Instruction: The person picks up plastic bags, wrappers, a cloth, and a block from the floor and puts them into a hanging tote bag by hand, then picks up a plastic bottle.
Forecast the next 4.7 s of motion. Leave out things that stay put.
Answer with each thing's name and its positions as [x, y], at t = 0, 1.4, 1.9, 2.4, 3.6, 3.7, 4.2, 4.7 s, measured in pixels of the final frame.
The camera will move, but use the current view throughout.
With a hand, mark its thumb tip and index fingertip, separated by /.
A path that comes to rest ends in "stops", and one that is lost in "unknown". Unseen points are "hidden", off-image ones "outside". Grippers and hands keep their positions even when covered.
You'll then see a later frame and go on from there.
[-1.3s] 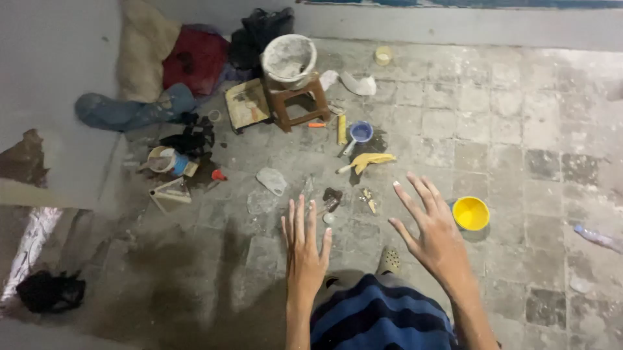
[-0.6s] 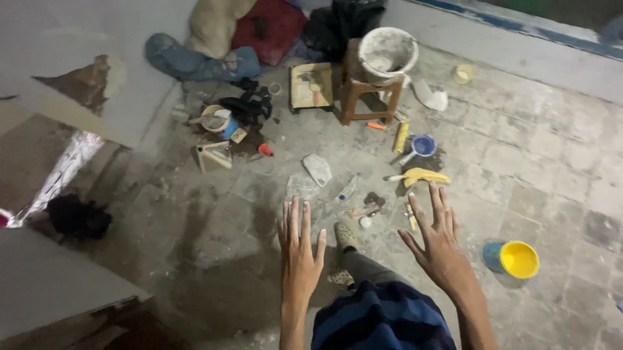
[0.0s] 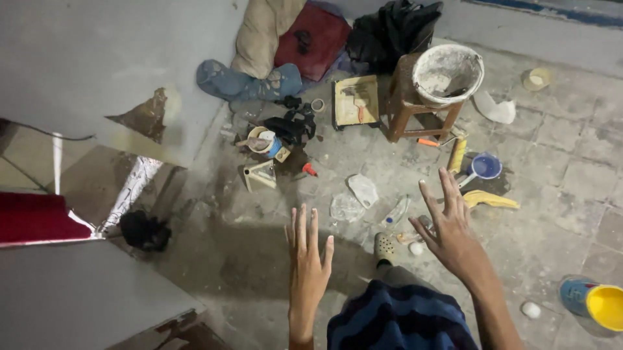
white plastic bag: [363, 190] [363, 190] [363, 190] [363, 190] [397, 217] [399, 224] [383, 271] outside
left hand: [331, 237]/[312, 209] [294, 149]/[292, 128] [324, 173]/[322, 159] [332, 183]/[331, 173] [374, 192]/[382, 170] [374, 192]/[386, 170] [375, 255]/[402, 236] outside
right hand: [411, 221]/[420, 183] [335, 181]/[347, 156] [353, 189]/[360, 183] [356, 197]/[362, 195] [415, 224]/[419, 218] [418, 233]/[420, 225] [394, 291]/[405, 274] outside

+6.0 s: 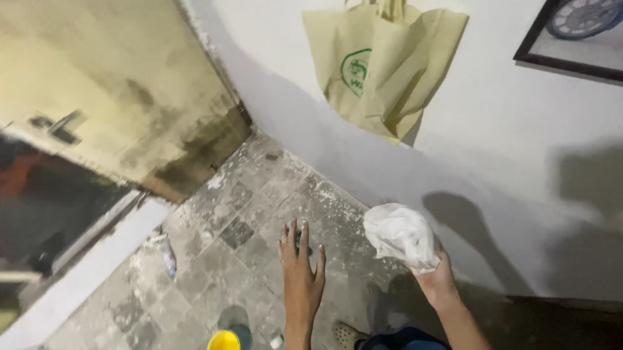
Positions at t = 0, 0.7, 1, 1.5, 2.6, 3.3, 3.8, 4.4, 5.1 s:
white plastic bag: [401, 235] [431, 105] [449, 65] [429, 47] [419, 58] [369, 62] [360, 67] [348, 73] hidden
beige tote bag with green print: [382, 70] [382, 70] [382, 70] [375, 64] [361, 143] [363, 154] [377, 132] [382, 108] [382, 108]
left hand: [322, 248]/[304, 220] [350, 87]/[349, 52] [367, 42]/outside outside [292, 135]/[295, 139] [317, 110]/[316, 88] [319, 91]/[320, 63] [292, 137]/[279, 116] [209, 237]/[179, 220]
right hand: [435, 231]/[414, 221] [448, 105]/[456, 99] [469, 59]/[476, 66] [449, 43]/[460, 41] [440, 48]/[450, 55] [368, 72]/[383, 60] [354, 73]/[365, 55] [358, 113]/[359, 88] [293, 152]/[285, 134]

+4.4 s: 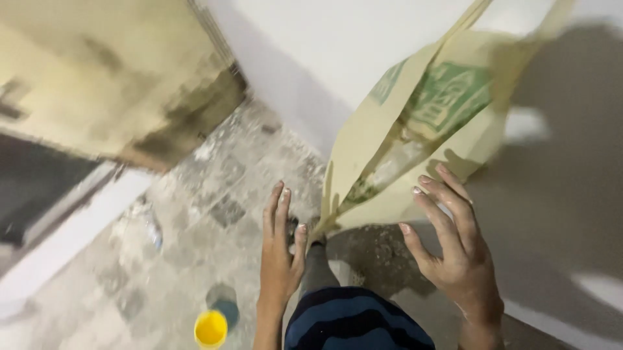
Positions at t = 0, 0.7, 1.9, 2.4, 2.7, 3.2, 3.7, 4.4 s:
paint-speckled black plastic bag: [292, 229] [292, 229] [292, 229] [284, 233] [293, 229] [289, 221] [253, 234] [239, 274]
left hand: [302, 224]/[286, 190] outside [195, 285]/[175, 279] [252, 272]/[241, 268] [262, 275]/[252, 269] [251, 275]/[240, 269] [236, 278]/[222, 271] [227, 293]/[222, 290]
right hand: [402, 226]/[413, 199] [304, 285]/[296, 267] [215, 241]/[207, 226] [287, 243]/[288, 232] [302, 249]/[306, 241] [287, 250]/[286, 238] [261, 256]/[259, 244] [208, 312]/[204, 292]

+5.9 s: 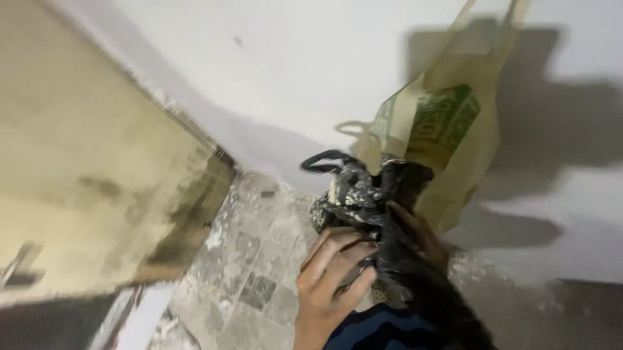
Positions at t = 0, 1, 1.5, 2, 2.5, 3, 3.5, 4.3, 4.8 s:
paint-speckled black plastic bag: [375, 204] [484, 172] [374, 184] [374, 184] [374, 184] [374, 184] hidden hidden hidden
beige tote bag with green print: [443, 136] [407, 177] [399, 157] [387, 141] [400, 142] [427, 191] hidden hidden hidden
left hand: [376, 265]/[364, 245] [354, 172]/[350, 176] [341, 159]/[342, 166] [340, 172]/[338, 164] [342, 211]/[346, 189] outside/[426, 334] outside outside outside
right hand: [387, 242]/[396, 206] [437, 182]/[455, 187] [359, 201]/[403, 164] [375, 202]/[432, 195] [373, 239]/[385, 241] outside outside outside outside

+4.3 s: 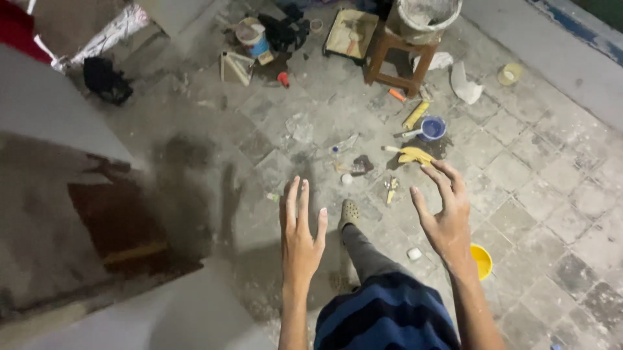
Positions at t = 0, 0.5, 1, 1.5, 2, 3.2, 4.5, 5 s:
clear zip bag with red strip: [352, 168] [352, 168] [352, 168] [352, 168] [352, 168] [356, 164] [385, 196] outside
left hand: [323, 211]/[305, 181] [322, 98]/[312, 68] [315, 44]/[315, 20] [319, 46]/[324, 29] [336, 115]/[339, 105] [344, 130]/[349, 122] [344, 114]/[370, 105] [338, 247]/[369, 261]
right hand: [413, 191]/[424, 168] [410, 81]/[421, 60] [387, 57]/[405, 33] [359, 85]/[376, 75] [346, 165]/[355, 161] [355, 169]/[360, 170] [363, 206]/[375, 206] outside

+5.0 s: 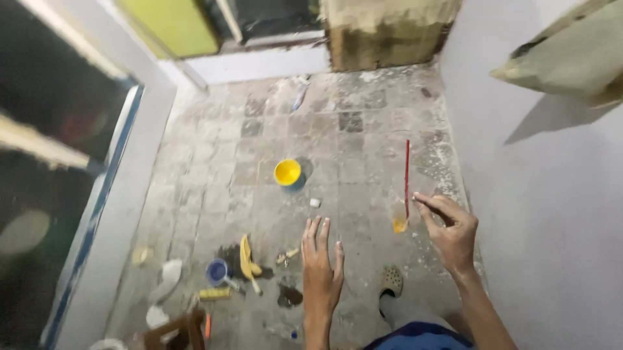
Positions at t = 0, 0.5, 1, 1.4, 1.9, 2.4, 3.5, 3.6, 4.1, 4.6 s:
clear zip bag with red strip: [406, 190] [534, 91] outside outside outside outside hidden hidden hidden hidden
beige tote bag with green print: [569, 56] [569, 56] [569, 56] [569, 56] [614, 44] [615, 22] outside stops
left hand: [339, 246]/[325, 220] [444, 130]/[446, 101] [498, 33]/[507, 8] outside [566, 5]/outside outside [532, 6]/[541, 3] [525, 13]/[532, 10] [502, 36]/[501, 24] [477, 109]/[462, 87]
right hand: [421, 207]/[418, 194] [542, 108]/[550, 90] outside outside outside outside [601, 26]/outside [592, 35]/outside [558, 70]/[585, 46] [518, 102]/[530, 72]

